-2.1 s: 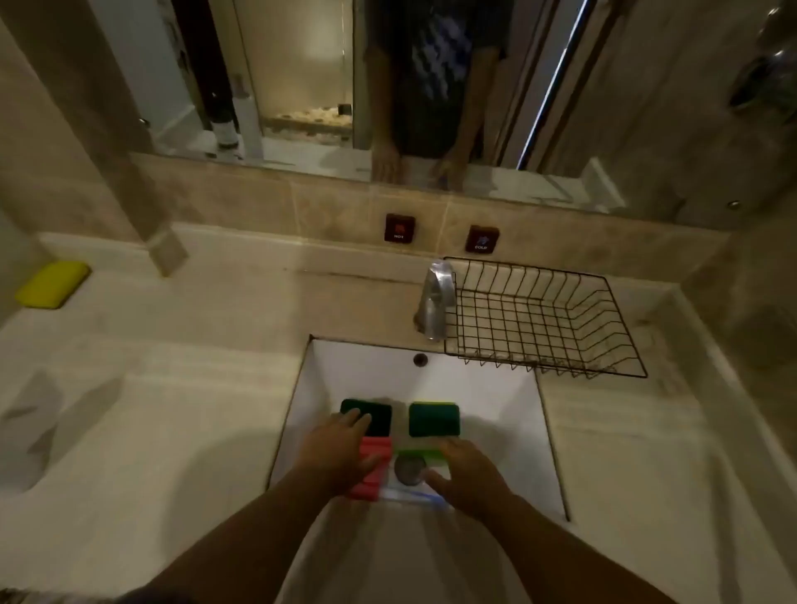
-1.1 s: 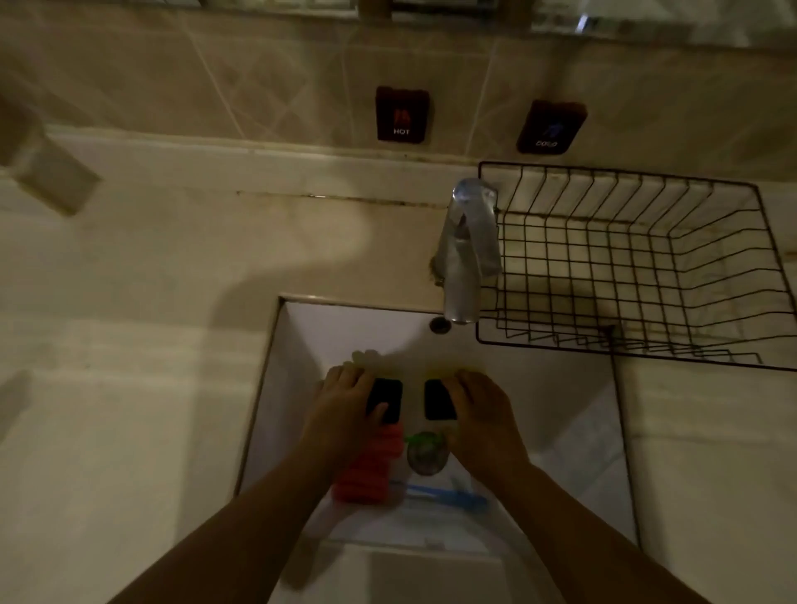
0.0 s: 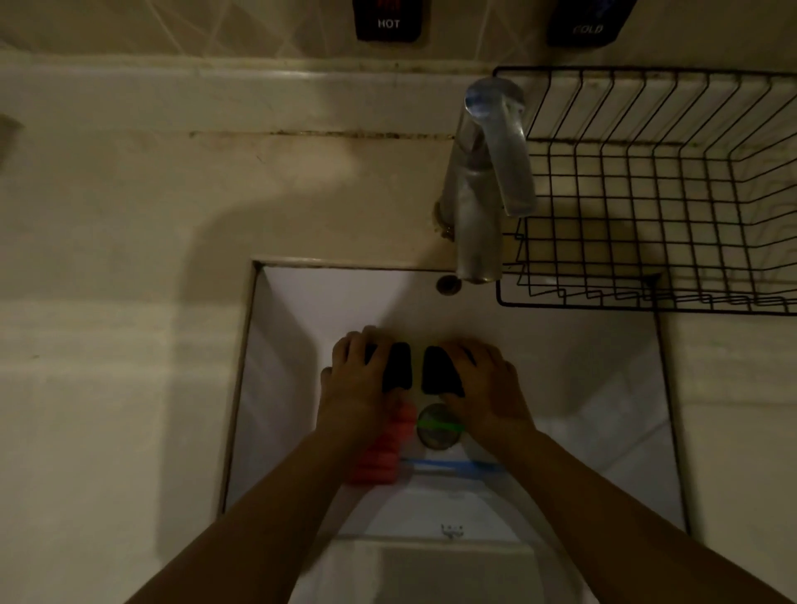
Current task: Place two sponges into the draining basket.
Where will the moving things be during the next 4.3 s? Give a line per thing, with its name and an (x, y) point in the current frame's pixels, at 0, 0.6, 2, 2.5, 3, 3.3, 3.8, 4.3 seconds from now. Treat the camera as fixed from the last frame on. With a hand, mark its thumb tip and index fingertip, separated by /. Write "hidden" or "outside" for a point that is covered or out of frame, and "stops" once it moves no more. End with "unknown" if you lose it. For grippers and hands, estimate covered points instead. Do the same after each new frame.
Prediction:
green and yellow sponge: (377, 366) (373, 371) (405, 399) (610, 327) (643, 214) (602, 176) (584, 158) (569, 159)
green and yellow sponge: (455, 370) (472, 384) (535, 407) (732, 335) (734, 222) (693, 185) (681, 157) (664, 154)
left hand: (398, 389)/(387, 338) (400, 402)/(382, 326) (423, 442)/(419, 314) (625, 374)/(640, 253) (648, 247)/(675, 160) (611, 204)/(632, 136) (592, 175)/(599, 119) (571, 186)/(581, 139)
right hand: (442, 389)/(446, 345) (455, 418)/(467, 347) (509, 448)/(518, 338) (701, 367)/(738, 263) (708, 265)/(732, 177) (674, 215)/(685, 153) (659, 172)/(657, 162) (638, 175)/(654, 149)

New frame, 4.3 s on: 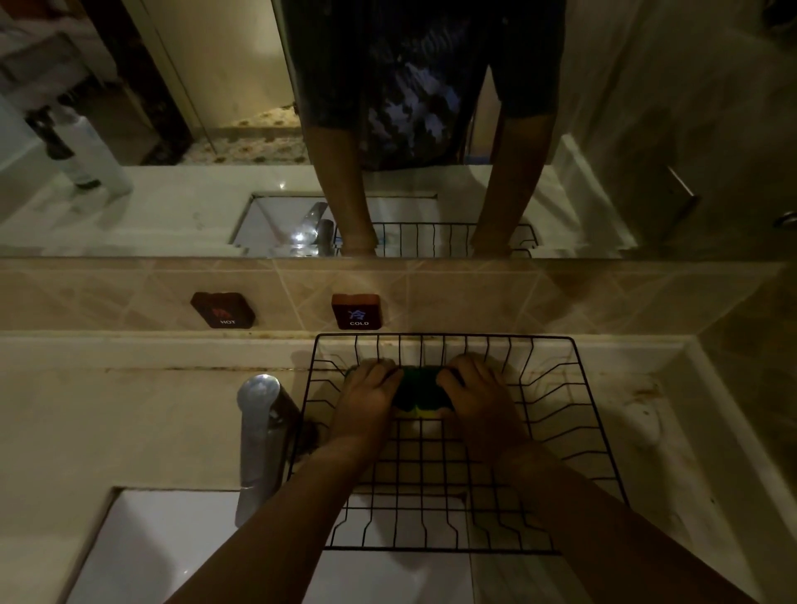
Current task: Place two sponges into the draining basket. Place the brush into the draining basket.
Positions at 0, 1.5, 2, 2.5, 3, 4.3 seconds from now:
left hand: (392, 410)/(397, 374) (359, 492)/(376, 469) outside/(314, 566) outside/(244, 575) outside outside
right hand: (427, 408)/(444, 384) (398, 496)/(395, 466) (333, 603)/(354, 550) outside outside outside

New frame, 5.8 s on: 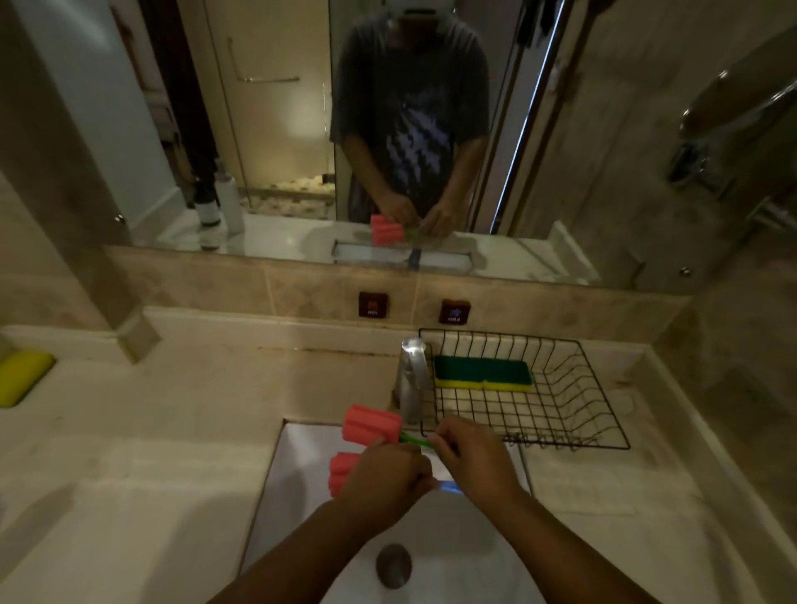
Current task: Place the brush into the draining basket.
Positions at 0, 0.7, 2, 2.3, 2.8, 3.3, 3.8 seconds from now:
red sponge brush with green handle: (407, 436) (440, 384) (487, 388) (482, 397) (482, 397) (484, 394) hidden
red sponge brush with blue handle: (392, 479) (427, 426) (481, 418) (477, 426) (478, 427) (484, 425) (488, 422)
left hand: (438, 475)/(430, 474) (475, 417)/(469, 419) (509, 406)/(509, 405) (501, 415)/(502, 414) (498, 414)/(500, 415) (499, 409)/(499, 413) (492, 404)/(495, 397)
right hand: (431, 439)/(438, 448) (462, 388)/(470, 393) (503, 389)/(507, 396) (504, 397)/(507, 403) (501, 398)/(506, 406) (502, 394)/(501, 393) (504, 391)/(508, 397)

